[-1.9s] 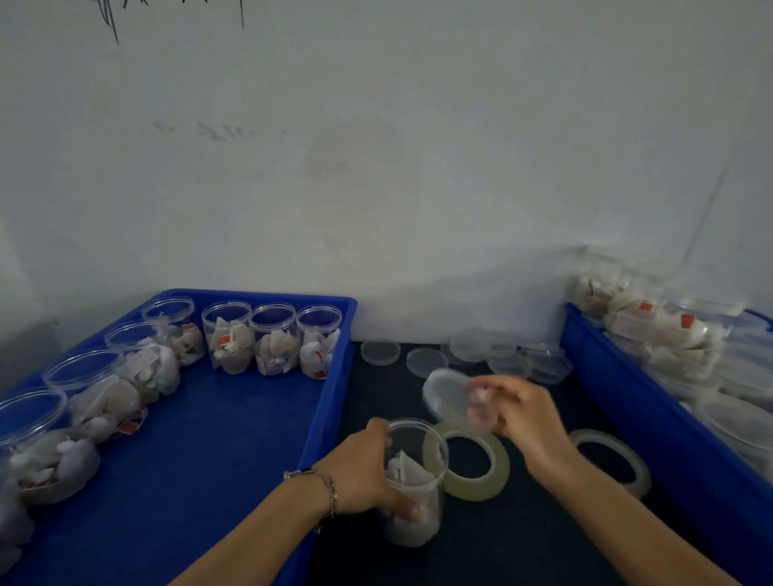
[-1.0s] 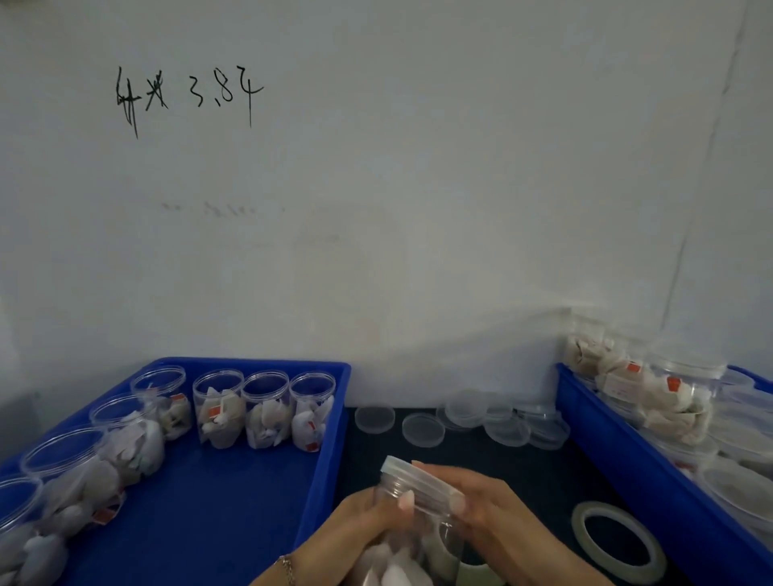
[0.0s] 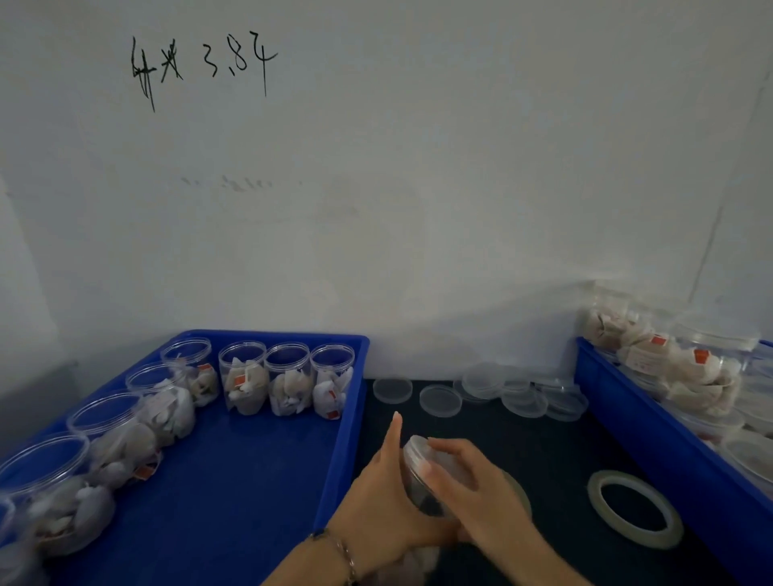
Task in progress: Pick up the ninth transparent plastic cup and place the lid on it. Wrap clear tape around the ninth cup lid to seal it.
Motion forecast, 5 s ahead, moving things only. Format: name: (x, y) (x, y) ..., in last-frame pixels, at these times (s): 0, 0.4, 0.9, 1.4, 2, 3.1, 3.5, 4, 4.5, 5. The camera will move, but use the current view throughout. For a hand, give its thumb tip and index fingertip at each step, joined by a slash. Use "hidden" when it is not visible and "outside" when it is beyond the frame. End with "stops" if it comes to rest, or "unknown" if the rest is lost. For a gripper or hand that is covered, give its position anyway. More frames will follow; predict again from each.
clear plastic cup of sachets: (417, 532) (429, 531) (427, 552) (429, 541) (445, 559) (406, 519) (432, 524) stops
translucent round lid: (435, 471) (450, 465) (442, 491) (448, 492) (454, 491) (410, 476) (428, 482) stops
yellowish roll of clear tape: (501, 501) (501, 501) hidden hidden hidden (487, 502) (512, 527) (510, 546) outside (519, 550)
left hand: (462, 520)/(400, 404) (469, 516)/(423, 429) (484, 543)/(410, 419) (478, 550)/(413, 415) (481, 547)/(418, 428) (441, 517)/(388, 423) (447, 536)/(411, 423) (501, 537)/(473, 527) (499, 570)/(476, 577) (435, 465)/(413, 488)
right hand: (411, 459)/(421, 435) (460, 452)/(430, 400) (430, 451)/(429, 439) (414, 485)/(411, 434) (418, 470)/(419, 436) (457, 535)/(464, 497) (495, 531)/(510, 534) (481, 555)/(509, 561) (470, 583)/(480, 500) (515, 529)/(515, 458)

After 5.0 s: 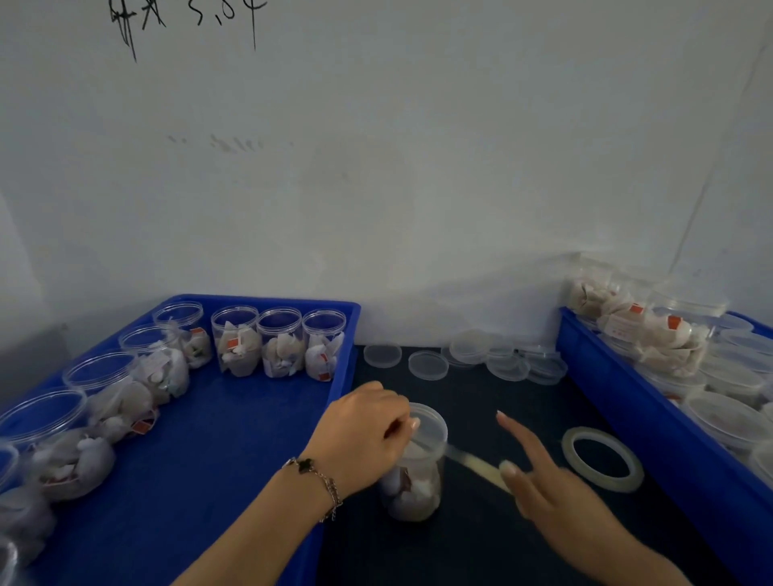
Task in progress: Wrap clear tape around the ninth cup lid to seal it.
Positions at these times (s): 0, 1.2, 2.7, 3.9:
clear plastic cup of sachets: (413, 471) (413, 471) (413, 471) (424, 453)
yellowish roll of clear tape: (495, 477) (494, 438) (481, 434) (473, 428)
left hand: (422, 414)/(401, 434) (413, 466)/(386, 475) (410, 440)/(391, 447) (414, 449)/(409, 391)
right hand: (492, 469)/(496, 408) (469, 458)/(468, 464) (469, 451)/(459, 437) (464, 445)/(453, 432)

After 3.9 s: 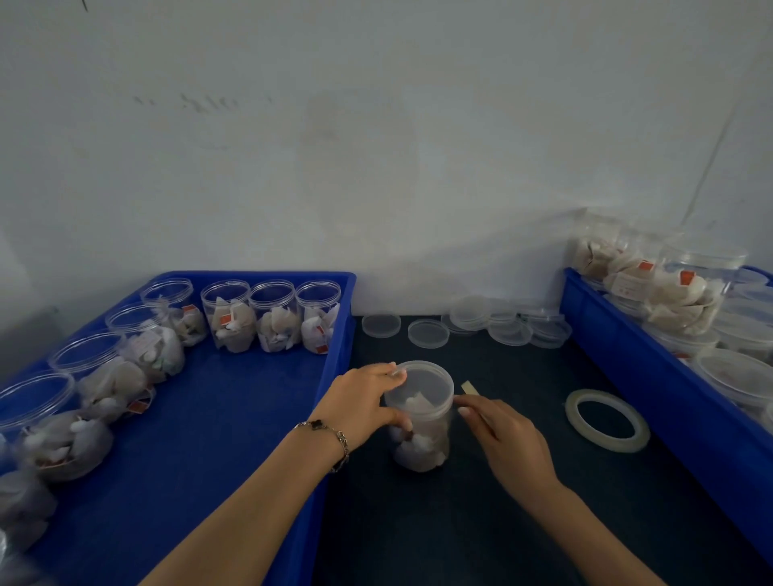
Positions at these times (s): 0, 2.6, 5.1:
clear plastic cup of sachets: (420, 423) (405, 435) (442, 416)
translucent round lid: (419, 385) (432, 351) (450, 331)
yellowish roll of clear tape: (473, 394) (488, 442) (470, 380)
left hand: (413, 417)/(406, 360) (420, 352)/(393, 362) (389, 359)/(388, 337)
right hand: (464, 411)/(453, 398) (461, 361)/(428, 341) (462, 363)/(478, 294)

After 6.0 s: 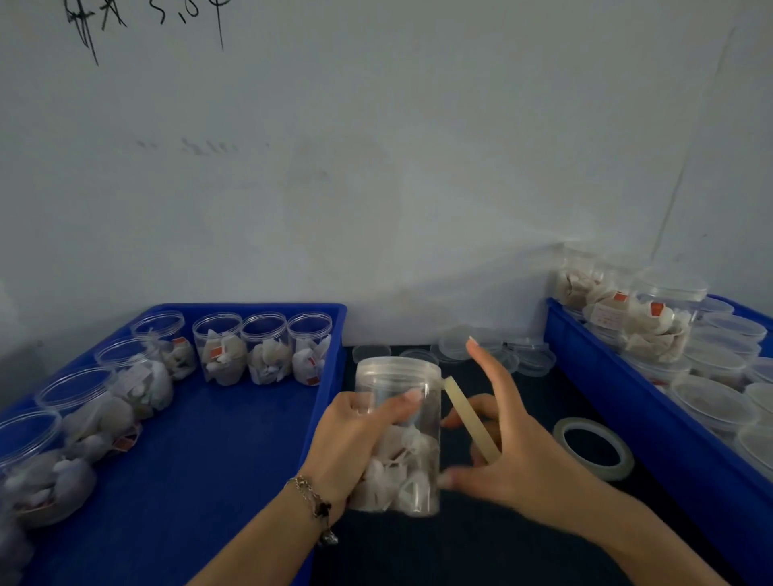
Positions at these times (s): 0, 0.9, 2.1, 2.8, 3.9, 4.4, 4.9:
clear plastic cup of sachets: (396, 441) (388, 439) (425, 470) (392, 456) (391, 455) (407, 479) (444, 512)
translucent round lid: (399, 369) (392, 369) (432, 378) (408, 392) (402, 372) (416, 384) (433, 477)
yellowish roll of clear tape: (471, 419) (522, 403) hidden (546, 469) (478, 383) hidden hidden
left hand: (430, 398)/(413, 412) (426, 411)/(371, 386) (453, 436)/(433, 414) (448, 442)/(396, 383) (390, 387)/(415, 401) (404, 377)/(443, 415) (454, 534)/(430, 401)
right hand: (426, 482)/(472, 333) (511, 407)/(500, 387) (452, 401)/(458, 382) (449, 427)/(449, 403) (477, 381)/(460, 343) (481, 387)/(424, 360) (457, 462)/(426, 434)

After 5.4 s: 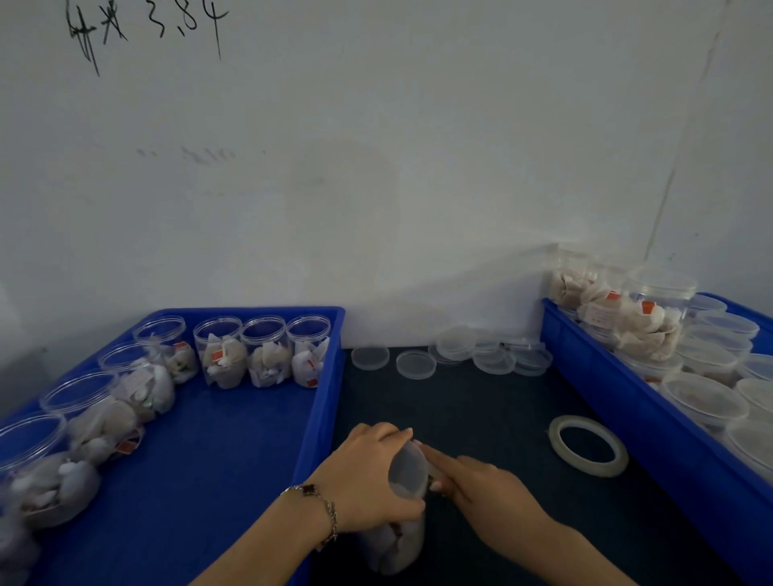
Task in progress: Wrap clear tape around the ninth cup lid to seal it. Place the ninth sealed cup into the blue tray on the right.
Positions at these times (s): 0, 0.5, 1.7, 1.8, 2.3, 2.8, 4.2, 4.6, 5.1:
clear plastic cup of sachets: (396, 520) (395, 519) (384, 477) (378, 475) (375, 465) (384, 497) (393, 521) (386, 513) (561, 363)
translucent round lid: (405, 470) (405, 471) (396, 438) (388, 430) (379, 430) (389, 447) (402, 471) (387, 474) (602, 323)
yellowish roll of clear tape: hidden (443, 490) (435, 492) (429, 482) (445, 463) (462, 433) (496, 489) stops
left hand: (429, 501)/(420, 417) (421, 504)/(424, 423) (427, 452)/(395, 398) (417, 443)/(385, 392) (421, 452)/(391, 403) (420, 460)/(398, 402) (435, 495)/(420, 448) (395, 535)/(394, 399) (615, 354)/(558, 333)
right hand: (431, 476)/(411, 433) (430, 489)/(415, 463) (418, 435)/(440, 463) (409, 427)/(430, 455) (442, 393)/(449, 419) (450, 422)/(456, 423) (423, 524)/(417, 496) (367, 560)/(401, 435) (576, 377)/(636, 307)

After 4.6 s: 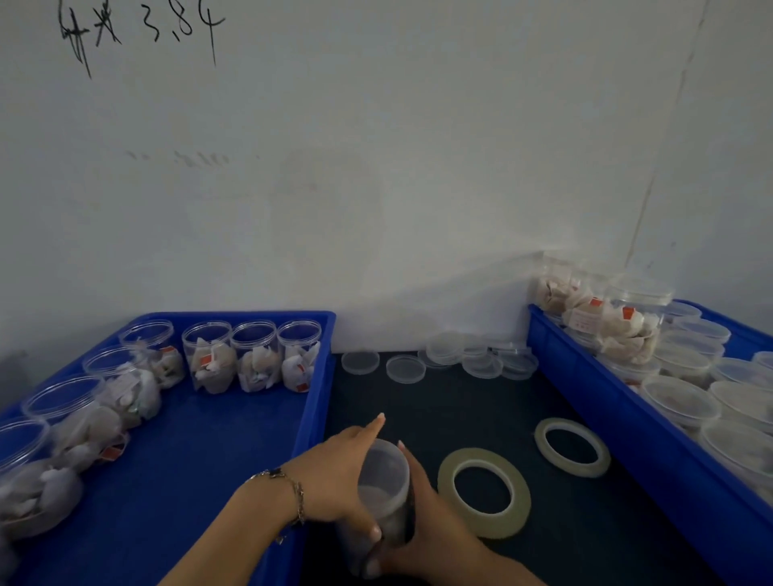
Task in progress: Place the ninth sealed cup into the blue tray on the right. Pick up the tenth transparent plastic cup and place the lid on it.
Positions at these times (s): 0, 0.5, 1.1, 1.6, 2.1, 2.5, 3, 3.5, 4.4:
clear plastic cup of sachets: (377, 517) (548, 366) (674, 350) (676, 356) stops
translucent round lid: (379, 476) (586, 326) (715, 317) (705, 320) (705, 320) (705, 320) (705, 320) (705, 320) hidden
clear plastic cup of sachets: hidden hidden hidden hidden outside outside outside (329, 462) (379, 488)
left hand: (387, 536)/(386, 402) (598, 356)/(545, 336) (700, 353)/(674, 339) (583, 371)/(560, 352) (240, 424)/(217, 382) (26, 563)/outside (70, 523)/(59, 520) (396, 376)/(379, 332) (387, 524)/(382, 399)
right hand: (360, 562)/(392, 438) (562, 378)/(617, 312) (695, 339)/(740, 325) (593, 358)/(649, 312) (301, 426)/(327, 362) outside/(64, 502) outside/(55, 516) (311, 473)/(392, 333) (425, 434)/(409, 398)

